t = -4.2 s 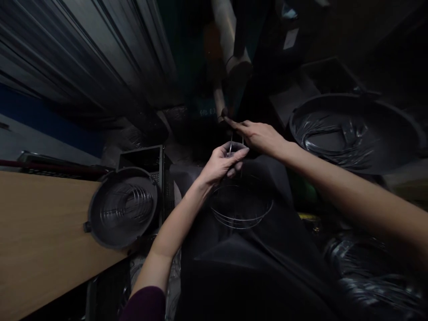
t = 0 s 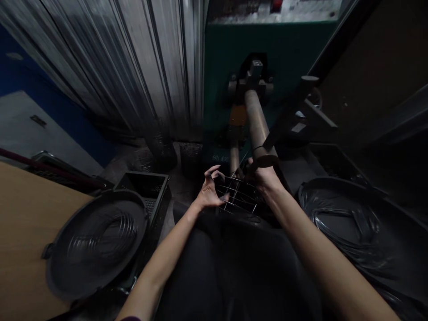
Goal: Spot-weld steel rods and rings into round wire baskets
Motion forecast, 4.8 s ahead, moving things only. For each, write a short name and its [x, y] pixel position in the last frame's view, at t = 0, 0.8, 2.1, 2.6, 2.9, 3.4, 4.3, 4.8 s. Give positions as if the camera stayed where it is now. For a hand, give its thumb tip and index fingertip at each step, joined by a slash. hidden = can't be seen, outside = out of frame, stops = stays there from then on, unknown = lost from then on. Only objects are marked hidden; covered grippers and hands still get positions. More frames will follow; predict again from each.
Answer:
round wire basket: [239, 194] [244, 197] outside [252, 293] outside outside outside [252, 297]
left hand: [229, 195]/[219, 168] [225, 212]/[225, 175] [233, 251]/[225, 251] [233, 205]/[241, 193] [233, 213]/[240, 201] [227, 255]/[231, 240] [236, 195]/[235, 191] [234, 185]/[234, 183]
right hand: [244, 157]/[254, 162] [263, 150]/[266, 158] [301, 280]/[291, 270] [280, 224]/[267, 206] [284, 233]/[264, 207] [272, 270]/[253, 243] [266, 202]/[252, 191] [261, 190]/[252, 183]

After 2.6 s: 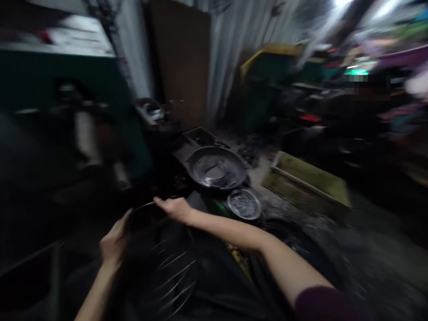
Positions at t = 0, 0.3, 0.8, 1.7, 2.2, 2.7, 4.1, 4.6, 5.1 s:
round wire basket: [167, 272] [171, 313] outside [165, 295] [162, 276] [159, 273] [148, 283] [130, 290] [127, 266]
left hand: [124, 222]/[129, 206] [123, 230]/[128, 214] [144, 265]/[147, 248] [113, 214]/[119, 209] [110, 206]/[115, 203] [109, 206]/[116, 201] [54, 288]/[77, 284] [76, 296]/[80, 306] [70, 289]/[88, 285]
right hand: [167, 206]/[156, 200] [169, 211]/[151, 203] [182, 240]/[166, 233] [145, 200]/[135, 199] [139, 193]/[134, 192] [135, 193]/[139, 191] [148, 198]/[152, 202] [214, 204]/[213, 204] [235, 212]/[242, 212]

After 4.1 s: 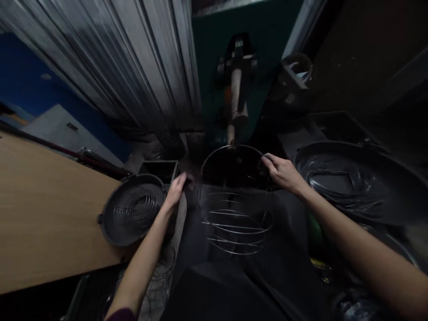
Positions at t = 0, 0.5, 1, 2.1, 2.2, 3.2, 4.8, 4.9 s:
round wire basket: [236, 217] [219, 210] [222, 196] [216, 163] [216, 162] [216, 164] [224, 185] [223, 179]
left hand: [196, 177]/[201, 184] [197, 189]/[199, 195] [195, 184]/[203, 189] [198, 160]/[204, 162] [198, 159]/[205, 161] [198, 154]/[203, 156] [204, 169]/[208, 174] [205, 166]/[209, 171]
right hand: [264, 158]/[263, 164] [330, 210]/[323, 208] [353, 240]/[368, 250] [239, 152]/[243, 154] [239, 151]/[243, 153] [240, 152]/[244, 154] [339, 220]/[341, 226] [348, 234]/[361, 239]

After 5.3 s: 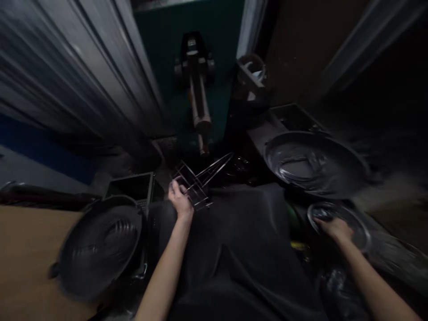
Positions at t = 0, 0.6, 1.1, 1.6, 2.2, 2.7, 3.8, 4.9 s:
round wire basket: [194, 185] [184, 181] [182, 180] [182, 179] [183, 179] [182, 177] [124, 243] hidden
left hand: [173, 179]/[179, 179] [165, 179]/[173, 178] [161, 177]/[169, 175] [162, 171]/[171, 170] [161, 167]/[169, 167] [160, 166]/[168, 166] [98, 242]/[115, 230] [51, 260]/[55, 263]
right hand: [314, 214]/[323, 219] [261, 185]/[261, 187] [207, 163]/[212, 164] [205, 161]/[213, 161] [205, 157]/[211, 158] [217, 162]/[222, 163] unknown

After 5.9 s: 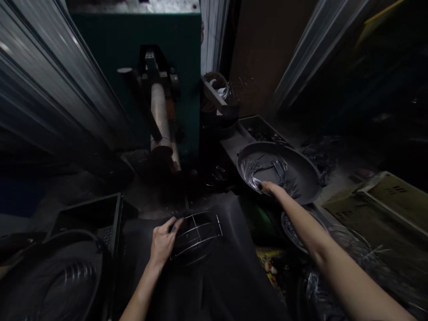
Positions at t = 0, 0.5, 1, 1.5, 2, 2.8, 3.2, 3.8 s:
round wire basket: [196, 236] [198, 236] [201, 242] [185, 257] [190, 251] [189, 232] [182, 207] [177, 191]
arched steel rod: hidden hidden hidden [236, 194] [199, 199] [187, 201] [180, 177] [174, 171]
left hand: [182, 220]/[181, 222] [195, 219]/[189, 226] [194, 223]/[197, 214] [229, 236]/[237, 228] [192, 254]/[182, 219] [183, 235]/[172, 215] [178, 210]/[164, 193] [175, 197]/[159, 177]
right hand: [257, 185]/[259, 183] [265, 181]/[266, 181] [272, 173]/[272, 175] [231, 151]/[242, 156] [192, 201]/[195, 200] [178, 198]/[184, 193] [171, 171]/[181, 172] [167, 161]/[177, 160]

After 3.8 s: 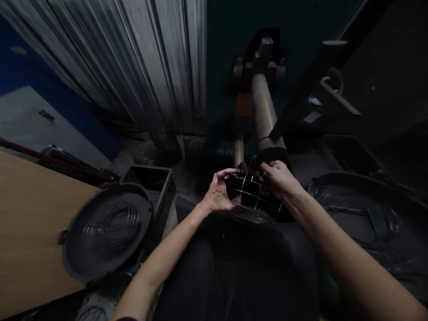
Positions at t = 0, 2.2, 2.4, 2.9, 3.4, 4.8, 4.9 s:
round wire basket: [253, 194] [261, 198] [261, 198] [261, 198] [250, 198] [243, 197] [247, 210]
arched steel rod: hidden [379, 225] outside [336, 194] [266, 176] [259, 172] [267, 181]
left hand: [240, 198]/[233, 172] [282, 257]/[285, 247] [377, 276]/[362, 243] [316, 247]/[314, 247] [234, 191]/[228, 159] [225, 191]/[217, 163] [227, 204]/[222, 176]
right hand: [250, 158]/[258, 161] [385, 233]/[381, 229] outside/[407, 208] [332, 225]/[323, 226] [265, 159]/[266, 161] [256, 151]/[263, 154] [264, 158]/[268, 162]

